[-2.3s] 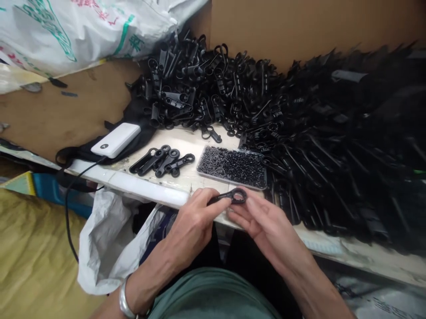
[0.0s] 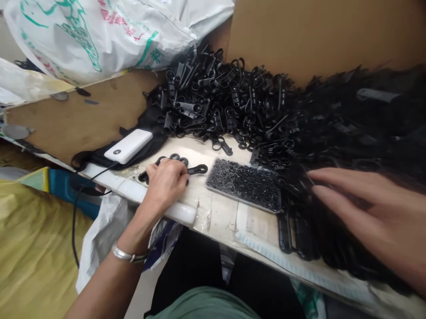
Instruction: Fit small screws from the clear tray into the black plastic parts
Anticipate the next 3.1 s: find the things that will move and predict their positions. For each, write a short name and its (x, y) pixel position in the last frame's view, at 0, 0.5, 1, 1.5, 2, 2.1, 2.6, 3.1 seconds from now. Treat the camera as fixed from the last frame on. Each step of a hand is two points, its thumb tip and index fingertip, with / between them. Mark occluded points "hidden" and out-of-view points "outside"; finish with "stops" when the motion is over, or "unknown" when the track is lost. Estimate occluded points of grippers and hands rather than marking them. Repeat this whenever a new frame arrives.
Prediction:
black plastic part with ring end: (193, 170) (226, 217) stops
left hand: (186, 174)/(187, 180) (211, 215)/(216, 225) (216, 180)/(219, 192) (217, 178)/(226, 184) (240, 192)/(236, 182) (243, 194)/(238, 183) (245, 197)/(239, 185) (240, 195)/(243, 187)

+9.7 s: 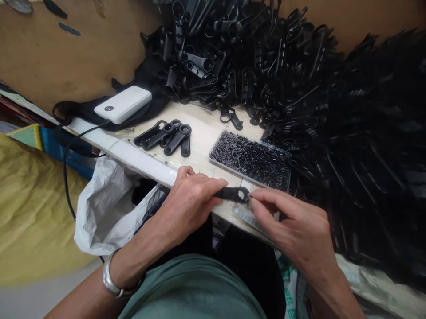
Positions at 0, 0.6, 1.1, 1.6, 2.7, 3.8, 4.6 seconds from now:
black plastic part with ring end: (230, 193) (232, 194) (233, 196) (237, 197) (237, 197) (247, 199) (251, 199)
small screw: (248, 197) hidden hidden (253, 204) hidden (258, 203) (258, 200)
left hand: (215, 198)/(224, 191) (223, 195)/(228, 199) (222, 196)/(227, 201) (222, 200)/(230, 201) (223, 195)/(230, 200) (238, 192)/(237, 203) (235, 194)/(246, 204)
right hand: (256, 200)/(252, 201) (251, 203)/(247, 209) (252, 206)/(246, 210) (263, 207)/(257, 207) unknown

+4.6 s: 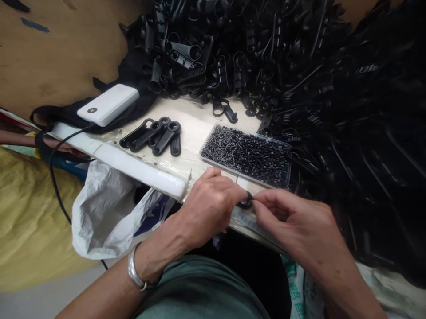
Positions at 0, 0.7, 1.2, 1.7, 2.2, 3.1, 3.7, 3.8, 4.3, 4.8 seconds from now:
black plastic part with ring end: (245, 199) (244, 198) hidden hidden hidden (230, 199) stops
small screw: (252, 200) (261, 199) (257, 204) (254, 205) (254, 202) (257, 200) (243, 201) (244, 201) hidden hidden
left hand: (227, 194)/(240, 205) (230, 192)/(245, 197) (252, 204)/(259, 202) (250, 204)/(260, 209) (248, 203)/(258, 208) (219, 203)/(233, 193) (210, 202)/(220, 196) (210, 202)/(220, 197) (207, 203)/(223, 202) (209, 206)/(232, 204)
right hand: (261, 201)/(256, 206) (265, 203)/(263, 205) (263, 208)/(260, 209) (262, 210)/(256, 206) (260, 206)/(253, 203) (262, 204)/(258, 207) (253, 207)/(250, 212) (251, 206)/(248, 212) (247, 208)/(245, 216) (246, 201)/(249, 215)

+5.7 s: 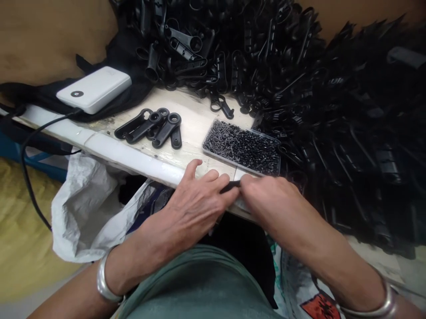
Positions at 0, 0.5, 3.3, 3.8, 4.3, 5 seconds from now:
black plastic part with ring end: (166, 130) (166, 130) (171, 112) (225, 173) (222, 176) (226, 179)
left hand: (216, 195)/(230, 197) (211, 195)/(237, 194) (162, 112)/(173, 112) (226, 172)/(230, 169) (211, 181)/(223, 170) (221, 180)/(236, 171)
right hand: (254, 192)/(250, 202) (270, 200)/(259, 191) unknown

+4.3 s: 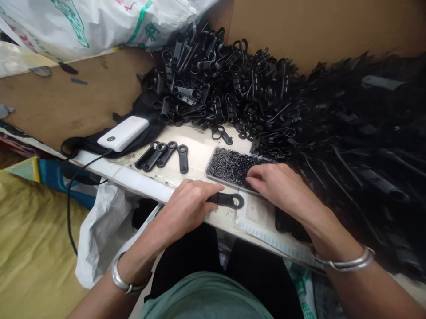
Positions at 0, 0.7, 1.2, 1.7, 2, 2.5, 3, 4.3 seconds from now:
black plastic part with ring end: (224, 199) (227, 202) (225, 201) (234, 206) (239, 204) (234, 201) (231, 203) (231, 203)
left hand: (214, 204)/(224, 194) (223, 203)/(235, 194) (223, 192)/(228, 181) (225, 195)/(232, 187) (231, 194)/(238, 188) (227, 195)/(237, 190) (218, 176)/(222, 185) (221, 157)/(223, 165)
right hand: (251, 179)/(250, 187) (243, 203)/(236, 211) (246, 208)/(239, 211) (254, 207)/(246, 207) (260, 199)/(253, 199) (268, 199)/(263, 196) (266, 189)/(264, 186) (265, 188)/(263, 187)

